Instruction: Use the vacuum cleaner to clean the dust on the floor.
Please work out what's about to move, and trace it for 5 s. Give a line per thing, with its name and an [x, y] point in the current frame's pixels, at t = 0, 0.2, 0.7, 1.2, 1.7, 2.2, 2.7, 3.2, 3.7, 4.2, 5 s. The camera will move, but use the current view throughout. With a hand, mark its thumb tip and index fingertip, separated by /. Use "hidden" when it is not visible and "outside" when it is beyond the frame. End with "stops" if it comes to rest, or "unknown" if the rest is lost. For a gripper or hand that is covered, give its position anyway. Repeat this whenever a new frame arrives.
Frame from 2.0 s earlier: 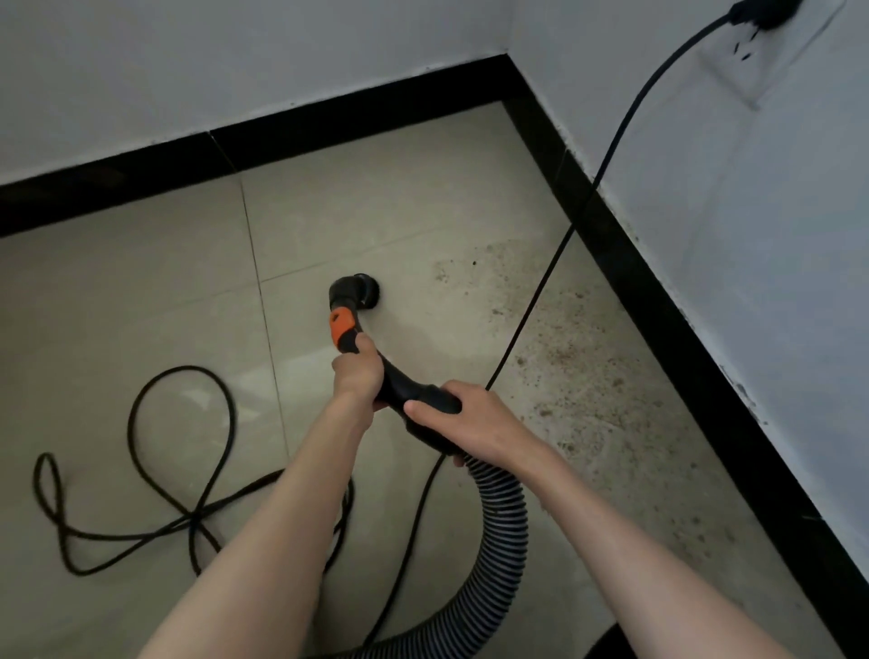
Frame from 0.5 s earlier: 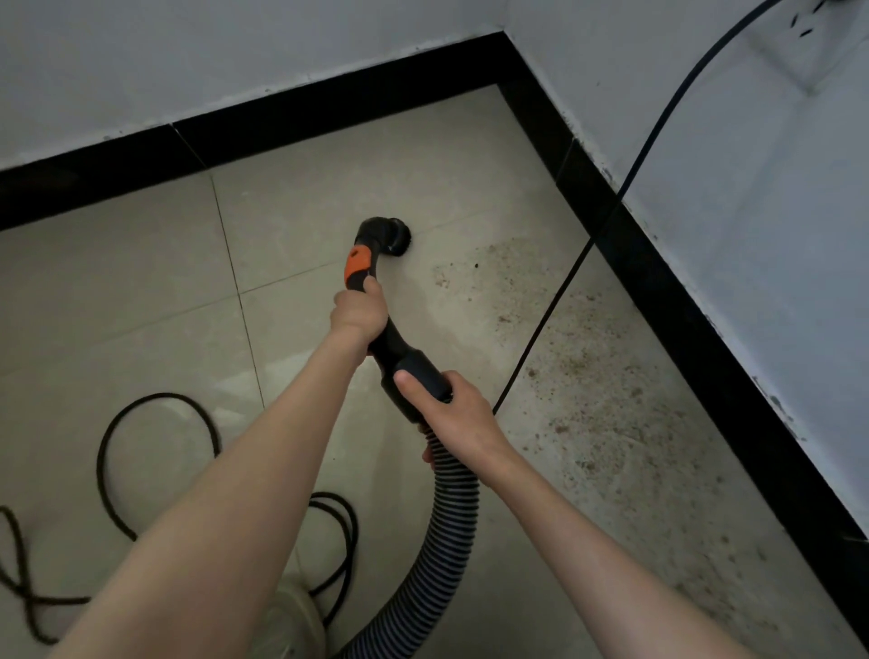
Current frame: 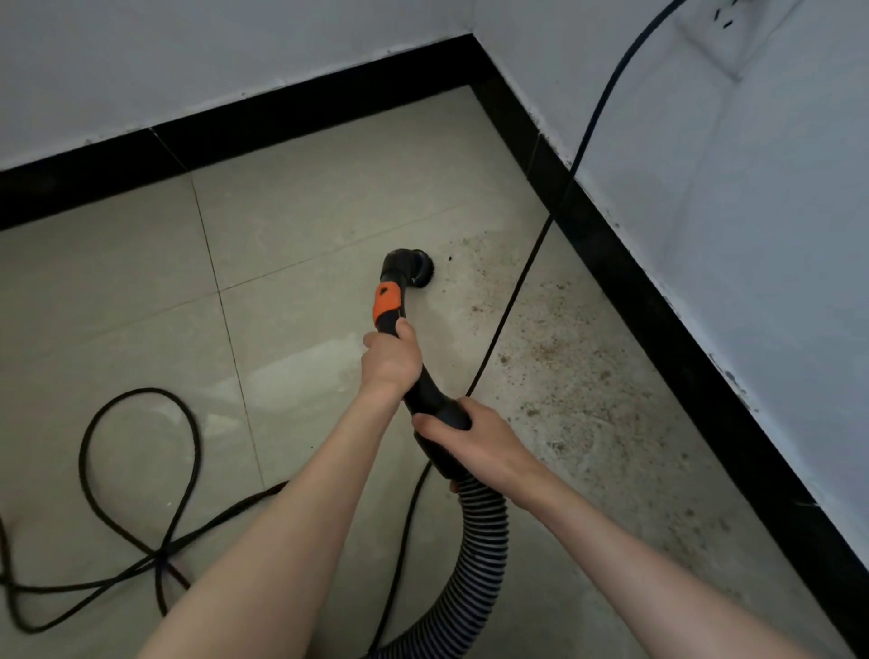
black vacuum hose with orange-collared handle and brush nozzle: [426, 397] [439, 389] [437, 381] [467, 411] [441, 348] [469, 333] [490, 392] [487, 354] [528, 391] [537, 414] [511, 438]
left hand: [397, 320]/[378, 340] [409, 308]/[391, 329] [413, 292]/[392, 316] [441, 326]/[419, 342] [431, 267]/[410, 286] [471, 254]/[445, 271] [496, 303]/[471, 319] [492, 271]/[468, 290] [539, 303]/[514, 320] [557, 325]/[531, 346] [543, 349]/[515, 366]
right hand: [408, 415]/[431, 423] [419, 398]/[442, 415] [419, 393]/[442, 405] [460, 429]/[473, 444] [429, 359]/[444, 377] [454, 331]/[464, 358] [475, 392]/[481, 419] [474, 353]/[484, 375] [518, 389]/[525, 415] [527, 415]/[529, 438] [498, 443]/[500, 466]

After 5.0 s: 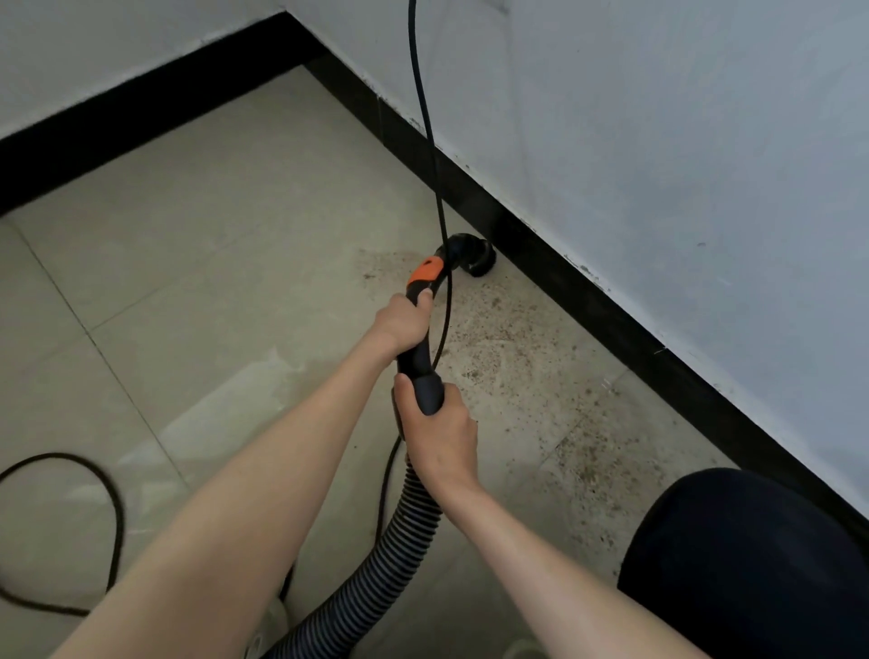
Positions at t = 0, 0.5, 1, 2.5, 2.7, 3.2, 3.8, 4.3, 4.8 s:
black vacuum hose with orange-collared handle and brush nozzle: [420, 372] [349, 334] [364, 369] [376, 415] [398, 416] [325, 424] [383, 435] [263, 434] [120, 506]
left hand: [427, 289]/[412, 313] [330, 256]/[322, 282] [338, 291]/[326, 312] [358, 323]/[343, 345] [389, 323]/[374, 343] [289, 339]/[279, 366] [364, 340]/[349, 365] [210, 353]/[216, 383] [69, 405]/[90, 431]
right hand: [401, 374]/[413, 396] [326, 337]/[344, 355] [347, 379]/[366, 398] [354, 424]/[372, 440] [379, 422]/[394, 440] [305, 436]/[326, 451] [368, 443]/[379, 462] [220, 454]/[261, 465] [93, 556]/[122, 555]

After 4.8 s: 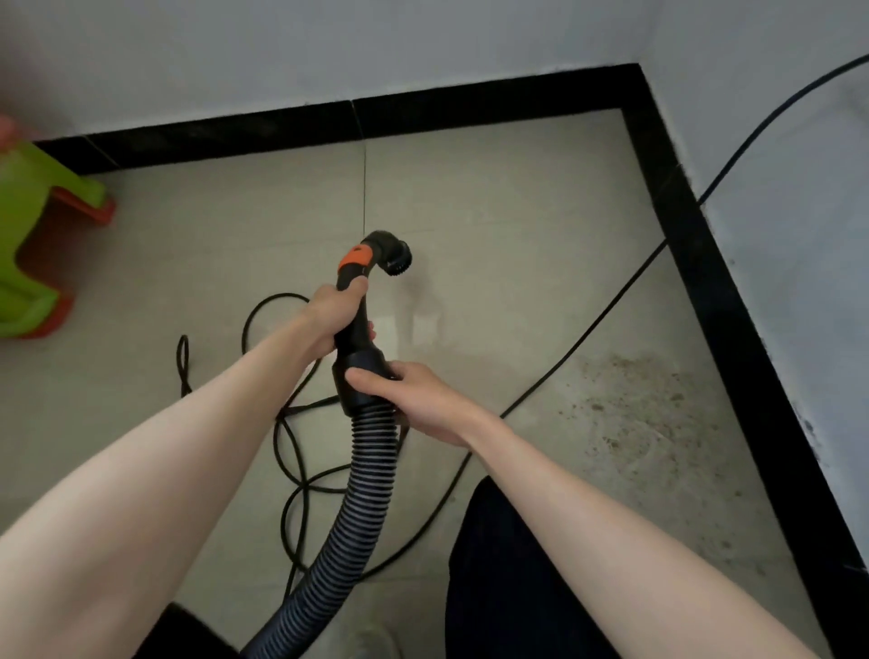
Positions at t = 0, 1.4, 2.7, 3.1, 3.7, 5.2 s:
black vacuum hose with orange-collared handle and brush nozzle: [358, 356] [323, 466] [365, 404] [427, 354] [596, 402] [588, 541]
black power cord: [516, 404] [516, 404] [516, 404] [516, 404] [516, 404] [428, 443]
left hand: [366, 281]/[363, 302] [345, 462]/[332, 464] [405, 321]/[403, 343] [436, 246]/[444, 272] [607, 249]/[623, 289] [427, 440]/[420, 434]
right hand: [345, 374]/[348, 385] [351, 422]/[351, 427] [402, 392]/[398, 399] [399, 378]/[410, 367] [566, 414]/[578, 440] [562, 529]/[569, 529]

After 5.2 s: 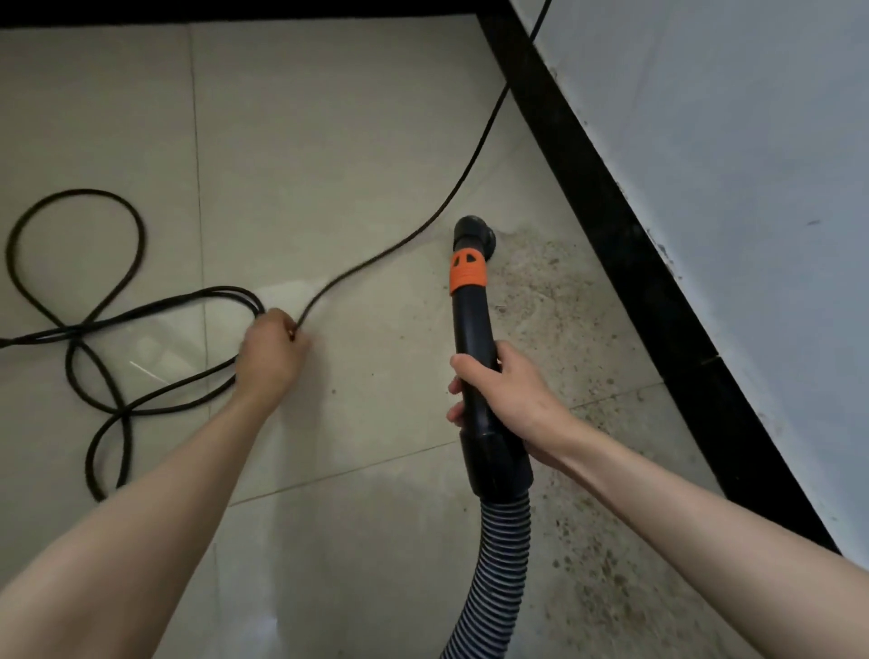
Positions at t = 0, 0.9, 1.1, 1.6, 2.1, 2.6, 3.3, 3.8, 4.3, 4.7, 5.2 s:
black vacuum hose with orange-collared handle and brush nozzle: [479, 364] [427, 326] [447, 318] [434, 339] [465, 334] [521, 340] [539, 323] [554, 332] [472, 397] [479, 415] [530, 415]
black power cord: [295, 329] [219, 261] [222, 256] [266, 267] [276, 277] [274, 277] [273, 279] [277, 277] [286, 284] stops
left hand: [295, 330]/[287, 328] [235, 289]/[216, 268] [237, 284]/[223, 262] [246, 307]/[246, 260] [300, 316]/[276, 287] [301, 316]/[274, 288] [300, 315]/[275, 289] [302, 312]/[282, 286] [417, 309]/[441, 338] [447, 314]/[461, 343] [513, 318]/[516, 356]
right hand: [450, 357]/[459, 359] [402, 315]/[420, 331] [425, 308]/[440, 322] [409, 332]/[424, 344] [441, 323]/[453, 340] [497, 323]/[506, 344] [517, 303]/[527, 325] [535, 311]/[541, 336] [443, 393]/[467, 404] [462, 431]/[487, 462] [521, 424]/[537, 469]

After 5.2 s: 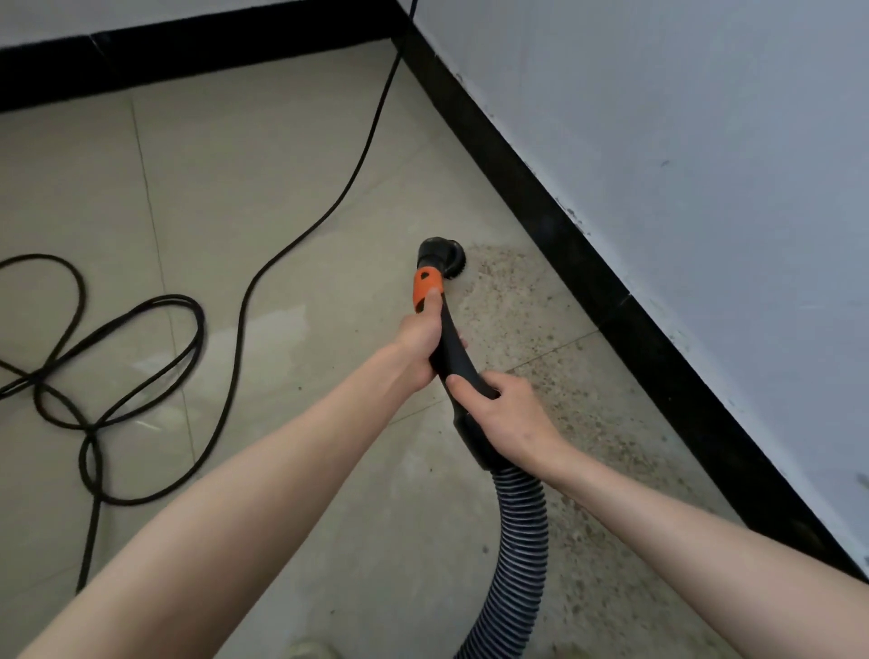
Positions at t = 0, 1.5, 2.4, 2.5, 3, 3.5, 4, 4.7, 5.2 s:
black vacuum hose with orange-collared handle and brush nozzle: [459, 367] [509, 351] [494, 377] [454, 401] [398, 489] [435, 444] [454, 426] [476, 415] [472, 435]
left hand: [435, 289]/[446, 323] [515, 269]/[511, 301] [486, 281]/[488, 313] [430, 307]/[437, 337] [338, 416]/[339, 430] [402, 374]/[397, 393] [433, 352]/[428, 371] [463, 343]/[453, 362] [463, 358]/[457, 381]
right hand: [446, 372]/[465, 408] [498, 341]/[503, 372] [480, 384]/[499, 421] [442, 411]/[470, 446] [391, 505]/[421, 530] [404, 467]/[444, 478] [424, 440]/[458, 461] [446, 424]/[477, 443] [443, 442]/[476, 453]

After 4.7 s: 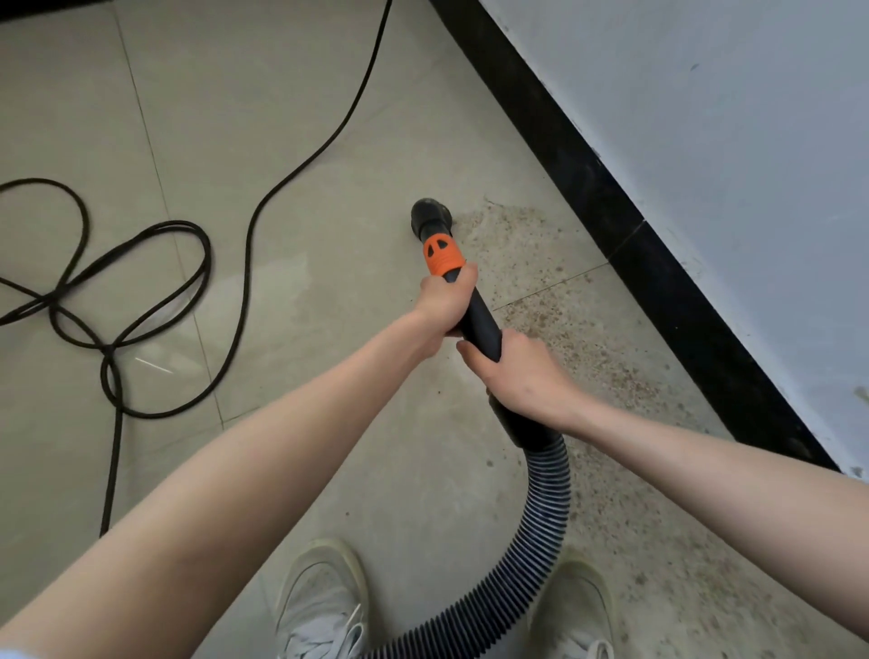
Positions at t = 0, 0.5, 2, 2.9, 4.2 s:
black vacuum hose with orange-collared handle and brush nozzle: [485, 336] [481, 353] [493, 296] [542, 328] [498, 315]
left hand: [474, 264]/[463, 288] [474, 279]/[468, 302] [500, 214]/[496, 243] [561, 251]/[547, 277] [516, 235]/[498, 265]
right hand: [456, 339]/[486, 361] [453, 355]/[485, 369] [471, 278]/[487, 317] [523, 309]/[532, 351] [487, 301]/[489, 342]

